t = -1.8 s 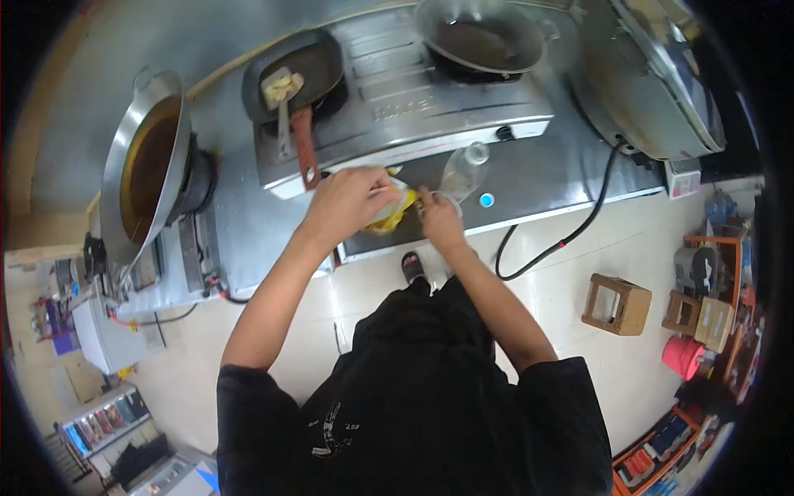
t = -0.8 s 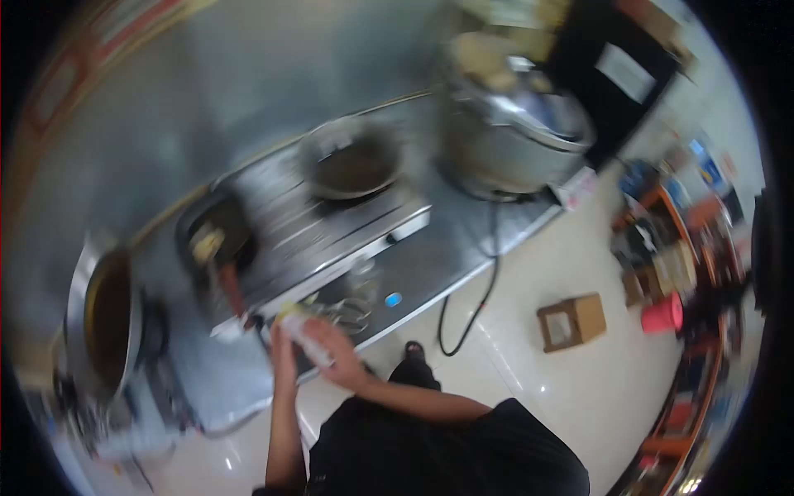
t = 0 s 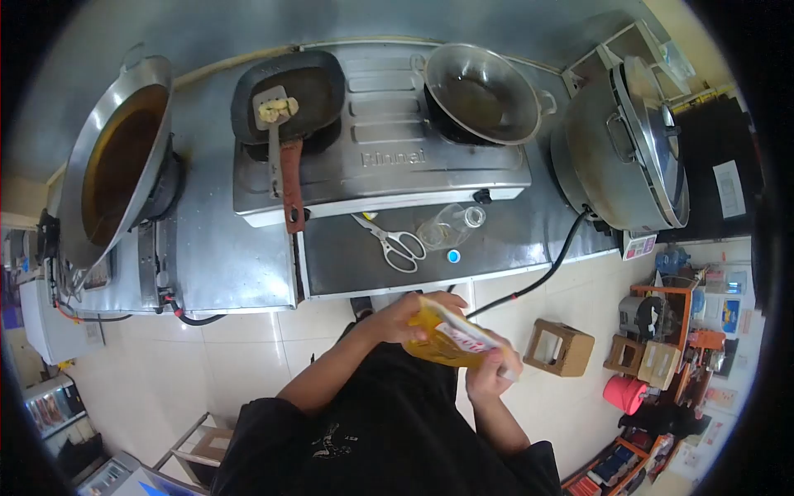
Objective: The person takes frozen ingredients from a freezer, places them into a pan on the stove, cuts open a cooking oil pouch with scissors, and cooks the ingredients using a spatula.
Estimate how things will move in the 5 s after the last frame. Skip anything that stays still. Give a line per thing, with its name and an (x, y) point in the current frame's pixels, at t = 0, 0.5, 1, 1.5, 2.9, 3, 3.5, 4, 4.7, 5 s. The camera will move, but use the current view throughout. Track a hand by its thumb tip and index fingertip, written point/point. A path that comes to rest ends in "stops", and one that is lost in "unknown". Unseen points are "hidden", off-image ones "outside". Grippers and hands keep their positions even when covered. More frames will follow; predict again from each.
yellow cooking oil pouch: (450, 337) (504, 333) (505, 324) (514, 293) (555, 335) (556, 337) (564, 376) (569, 378) (547, 347) (574, 325)
left hand: (431, 338)/(459, 305) (498, 349)/(514, 301) (485, 350)/(507, 294) (503, 314)/(510, 270) (584, 327)/(591, 324) (587, 339)/(597, 336) (607, 365)/(616, 373) (596, 374)/(627, 351) (521, 358)/(552, 304) (573, 289)/(582, 275)
right hand: (492, 352)/(476, 333) (536, 355)/(509, 332) (553, 350)/(534, 324) (569, 302)/(561, 286) (554, 384)/(596, 353) (557, 376)/(594, 350) (576, 408)/(587, 374) (591, 404)/(599, 392) (597, 361)/(604, 349) (597, 322)/(597, 311)

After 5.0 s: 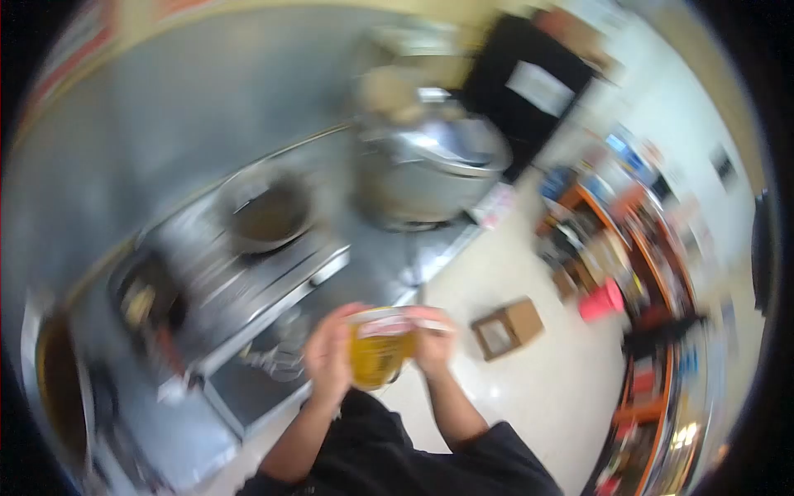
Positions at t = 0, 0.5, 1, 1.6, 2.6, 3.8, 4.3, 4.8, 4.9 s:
yellow cooking oil pouch: (380, 343) (373, 313) (368, 296) (369, 297) (375, 293) (405, 270) (407, 265) (405, 274) (399, 276)
left hand: (339, 327)/(353, 308) (364, 287)/(362, 280) (353, 274)/(356, 268) (346, 274)/(348, 267) (354, 289)/(354, 280) (376, 329)/(343, 302) (377, 325)/(343, 301) (351, 303)/(340, 284) (342, 298)/(342, 283)
right hand: (411, 324)/(403, 316) (395, 282)/(386, 278) (386, 267)/(377, 261) (394, 280)/(381, 269) (386, 265)/(377, 268) (367, 273)/(362, 273) (370, 270)/(366, 274) (401, 261)/(387, 265) (394, 264)/(380, 267)

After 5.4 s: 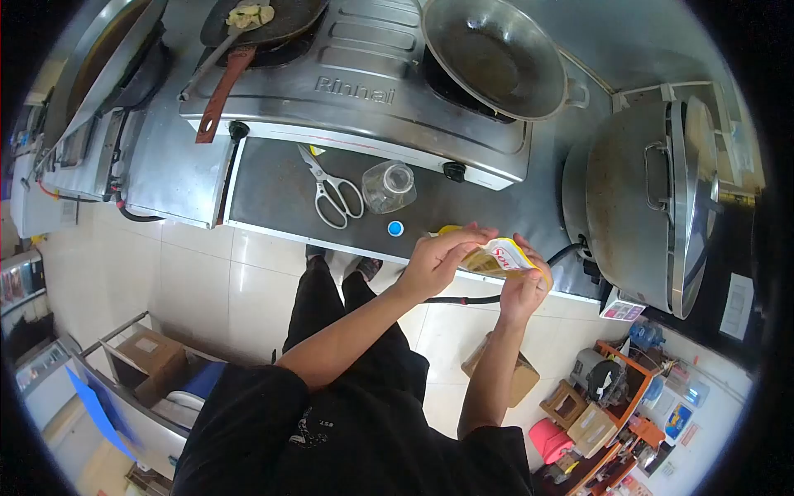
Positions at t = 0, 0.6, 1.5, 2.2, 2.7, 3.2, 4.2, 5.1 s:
yellow cooking oil pouch: (491, 257) (491, 257) (489, 261) (491, 262) (474, 261) stops
left hand: (472, 242)/(484, 238) (475, 241)/(486, 234) (477, 247)/(482, 240) (469, 250)/(470, 231) (334, 316)/(344, 312) (192, 281)/(198, 278) (162, 283)/(168, 280) (165, 315)/(169, 314)
right hand: (537, 275)/(521, 259) (523, 280)/(521, 271) (512, 264)/(514, 255) (522, 282)/(532, 264) (594, 322)/(602, 321) (416, 222)/(420, 198) (207, 177)/(216, 164) (233, 20)/(229, 14)

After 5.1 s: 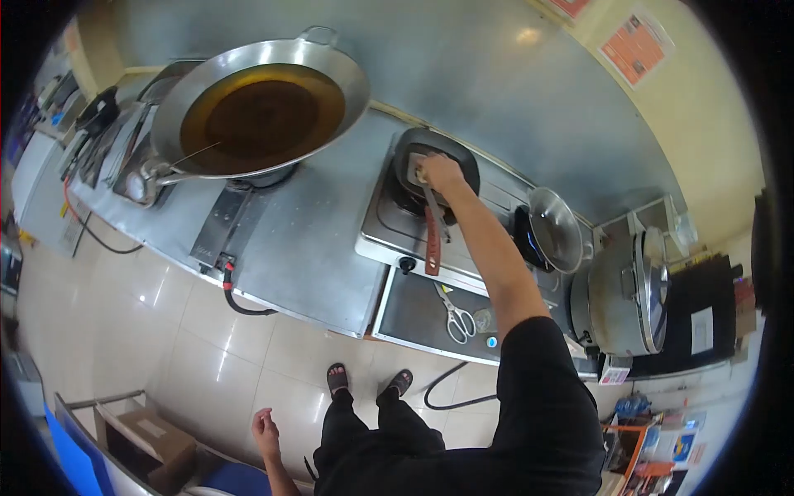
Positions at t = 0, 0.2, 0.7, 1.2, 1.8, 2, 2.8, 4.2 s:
yellow cooking oil pouch: (549, 349) (549, 349) (549, 349) (549, 349) (549, 349) (549, 349) (551, 353) (550, 452)
pale frozen food pieces: (423, 174) (428, 171) (567, 233) (546, 233) stops
clear empty bottle: (485, 321) (485, 321) (485, 321) (485, 321) (485, 321) (485, 321) (485, 321) (512, 311)
left hand: (267, 412)/(272, 412) (273, 418)/(277, 418) (288, 406)/(292, 407) (296, 431)/(301, 433) (331, 467)/(333, 466) (332, 492)/(337, 492) (338, 495)/(341, 493) (517, 333)/(522, 298)
right hand: (428, 176)/(421, 167) (437, 167)/(433, 158) (573, 229)/(570, 221) (657, 302)/(657, 289) (601, 415)/(603, 408) (580, 391)/(590, 380) (581, 354)/(578, 349) (588, 464)/(583, 460)

